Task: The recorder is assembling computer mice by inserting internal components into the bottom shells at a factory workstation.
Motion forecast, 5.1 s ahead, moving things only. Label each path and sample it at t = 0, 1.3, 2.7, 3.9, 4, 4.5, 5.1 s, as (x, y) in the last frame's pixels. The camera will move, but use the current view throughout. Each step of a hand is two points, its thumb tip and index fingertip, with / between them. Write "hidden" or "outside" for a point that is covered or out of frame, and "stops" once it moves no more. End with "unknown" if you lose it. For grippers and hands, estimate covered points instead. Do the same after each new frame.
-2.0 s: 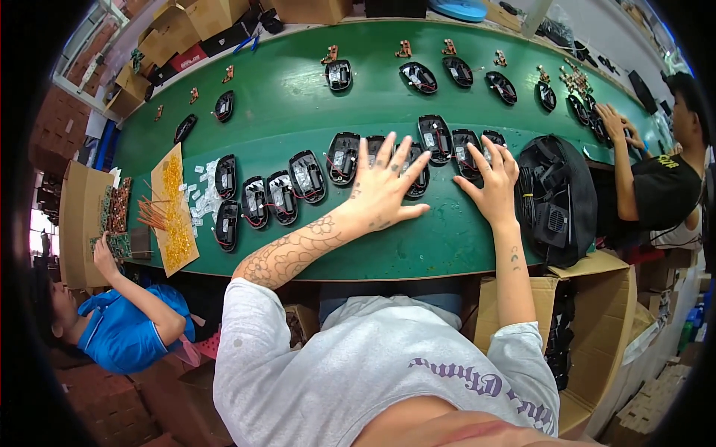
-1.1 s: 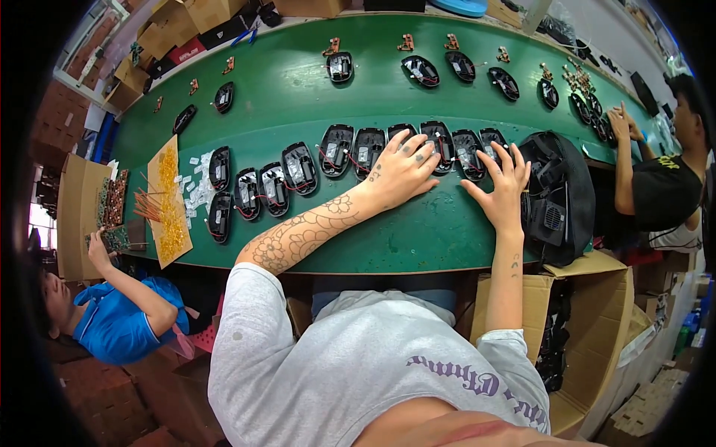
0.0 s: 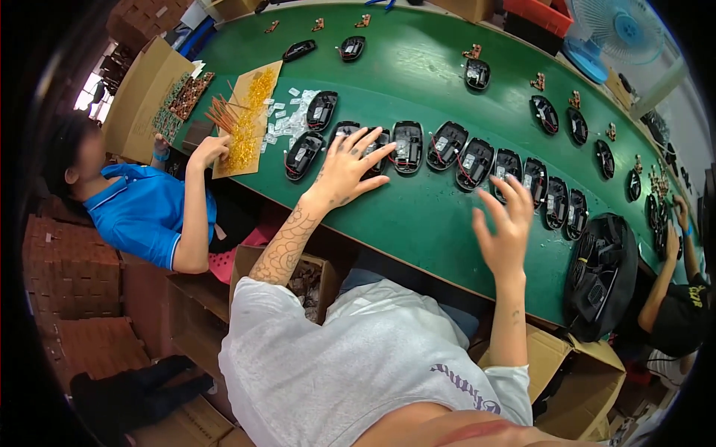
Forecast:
black mouse bottom shell: (375, 150) (381, 124) stops
black mouse bottom shell: (406, 146) (417, 131) stops
left hand: (383, 178)/(393, 145) (412, 159)/(425, 134) (469, 217)/(492, 204) (433, 250)/(452, 247) (434, 248)/(452, 246) (427, 253)/(443, 252) (437, 265)/(453, 267)
right hand: (481, 210)/(485, 191) (458, 194)/(459, 167) (536, 234)/(560, 221) (539, 343)/(553, 344) (531, 346)/(548, 343) (507, 338)/(541, 345) (528, 339)/(538, 337)

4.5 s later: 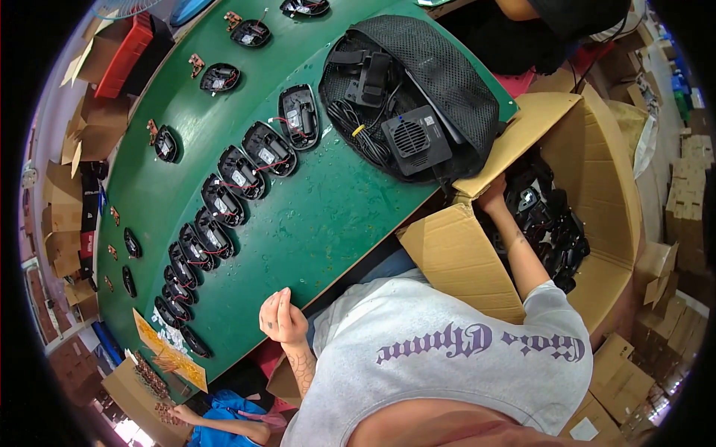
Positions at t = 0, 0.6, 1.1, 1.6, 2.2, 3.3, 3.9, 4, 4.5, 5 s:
black mouse bottom shell: hidden hidden hidden hidden (258, 292) (229, 333) (214, 330) (209, 330) (208, 337) (208, 337)
black mouse bottom shell: hidden hidden hidden hidden hidden (294, 241) (294, 241) (294, 241) (281, 250) (248, 294)
black mouse bottom shell: hidden hidden hidden hidden (232, 338) (296, 258) (323, 236) (316, 239) (296, 264) (292, 246)
black mouse bottom shell: hidden hidden hidden (613, 209) (179, 239) (261, 210) (295, 182) (287, 189) (271, 218) (292, 191)
black mouse bottom shell: hidden hidden hidden hidden (261, 293) (317, 226) (348, 205) (339, 207) (323, 237) (337, 218)
left hand: (282, 300)/(285, 289) (296, 298)/(300, 289) (296, 305)/(300, 299) (297, 311)/(301, 307) (296, 291)/(236, 243) (251, 338)/(235, 328) (232, 330)/(217, 327) (226, 328)/(213, 327) (294, 296)/(286, 287) (271, 320)/(259, 311)
right hand: (464, 185)/(492, 154) (479, 160)/(486, 146) (524, 172)/(523, 167) (632, 207)/(620, 180) (226, 262)/(198, 258) (301, 225)/(283, 206) (333, 197)/(315, 186) (327, 200)/(310, 192) (308, 225)/(290, 219) (313, 227)/(317, 186)

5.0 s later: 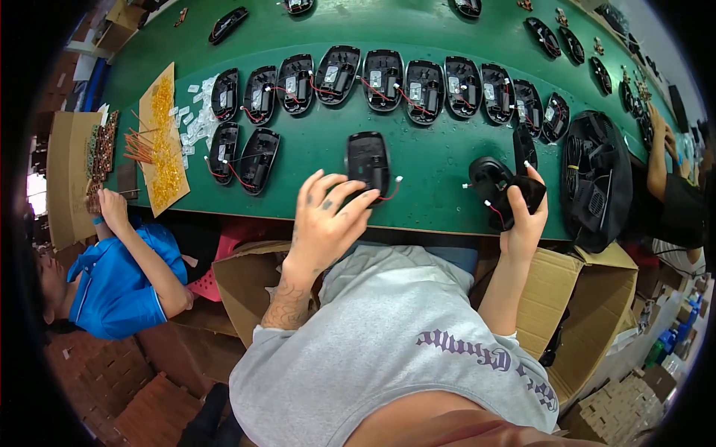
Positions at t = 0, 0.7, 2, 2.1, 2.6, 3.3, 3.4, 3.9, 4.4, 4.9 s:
black mouse bottom shell: (368, 167) (301, 162) stops
black mouse bottom shell: (491, 181) (416, 205) (352, 161) (353, 160) (343, 160) stops
black mouse bottom shell: (524, 151) (451, 156) (408, 163) (405, 164) (388, 167) stops
black mouse bottom shell: (521, 198) (464, 212) (458, 205) (474, 195) (439, 169) stops
left hand: (364, 212)/(376, 193) (395, 232)/(380, 186) (392, 212)/(413, 190) (397, 211)/(420, 191) (380, 210)/(401, 195) (428, 259)/(451, 266) (434, 263)/(458, 270) (451, 271)/(479, 273) (446, 267)/(472, 267) (472, 264)/(498, 252)
right hand: (514, 187)/(523, 164) (445, 218)/(453, 177) (439, 197)/(450, 162) (456, 187)/(477, 151) (424, 190)/(444, 144) (559, 295)/(565, 300) (537, 281)/(542, 290) (523, 273)/(525, 266) (545, 274)/(540, 269) (610, 341)/(608, 327)

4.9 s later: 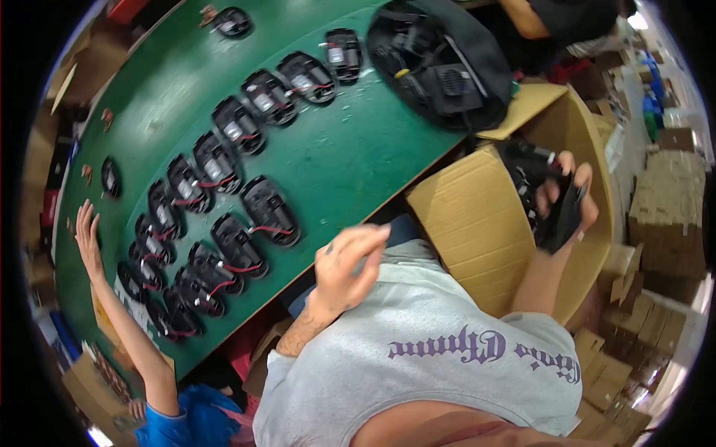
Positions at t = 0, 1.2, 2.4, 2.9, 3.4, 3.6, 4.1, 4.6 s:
black mouse bottom shell: (548, 184) (365, 148) (341, 145) stops
black mouse bottom shell: (562, 215) (393, 145) (401, 154) (386, 123) (372, 128) stops
handful of clear plastic lenses: hidden hidden hidden hidden hidden hidden (134, 292) (119, 297)
left hand: (377, 253)/(385, 228) (347, 206)/(347, 175) (395, 202)/(386, 161) (393, 194)/(384, 157) (140, 331)/(125, 328) (132, 307)/(117, 302) (133, 289)/(126, 284) (114, 289)/(117, 294)
right hand: (590, 200)/(578, 185) (380, 126)/(379, 91) (421, 160)/(410, 129) (403, 157)/(404, 127) (409, 136)/(407, 116) (392, 133)/(383, 113) (391, 161)/(378, 151) (386, 171)/(370, 165)

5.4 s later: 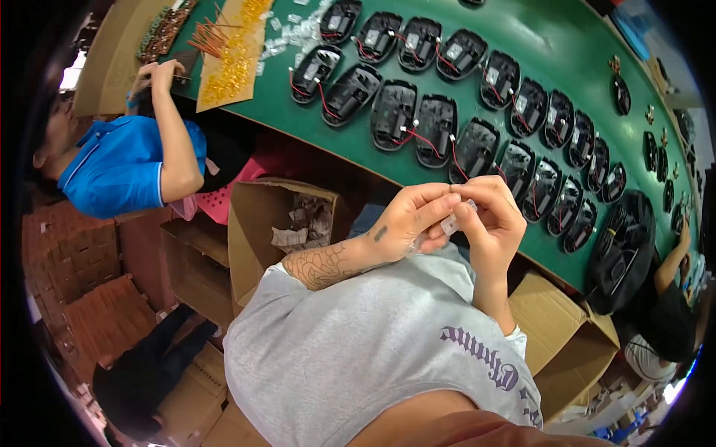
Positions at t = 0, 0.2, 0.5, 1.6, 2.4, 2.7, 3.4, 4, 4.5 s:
small clear plastic lens: (461, 213) (460, 222) (482, 214) (314, 71) stops
small clear plastic lens: hidden hidden hidden (355, 77) (350, 101) (352, 100) (353, 93) (346, 92) (346, 92)
handful of clear plastic lenses: (431, 232) (423, 255) (436, 255) hidden hidden hidden hidden hidden hidden
left hand: (453, 194)/(457, 217) (452, 197)/(468, 223) (454, 227)/(461, 250) (436, 200)/(436, 212) (347, 136)/(344, 115) (348, 136)/(346, 116) (348, 138)/(344, 120) (334, 141)/(334, 122) (383, 165)/(405, 151)
right hand: (452, 206)/(457, 181) (458, 220)/(465, 202) (485, 219)/(488, 200) (360, 71)/(358, 64) (344, 105)/(353, 100) (350, 100)/(359, 100) (356, 108)/(355, 95) (347, 138)/(342, 115) (397, 182)/(398, 172)

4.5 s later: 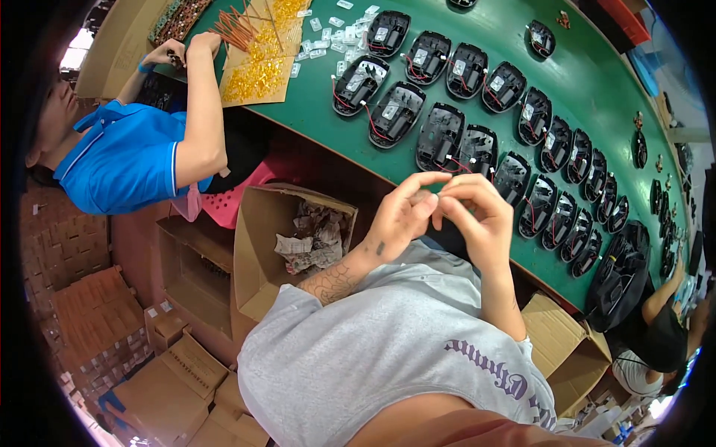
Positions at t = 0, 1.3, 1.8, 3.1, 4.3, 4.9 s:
small clear plastic lens: (436, 197) (439, 192) (430, 132) stops
handful of clear plastic lenses: hidden hidden hidden hidden (425, 258) (450, 266)
left hand: (428, 192)/(444, 178) (433, 207)/(436, 190) (425, 139)/(416, 129) (428, 131)/(425, 123) (447, 247)/(460, 238) (465, 231)/(488, 233)
right hand: (438, 210)/(439, 200) (451, 240)/(442, 223) (431, 250)/(422, 239) unknown

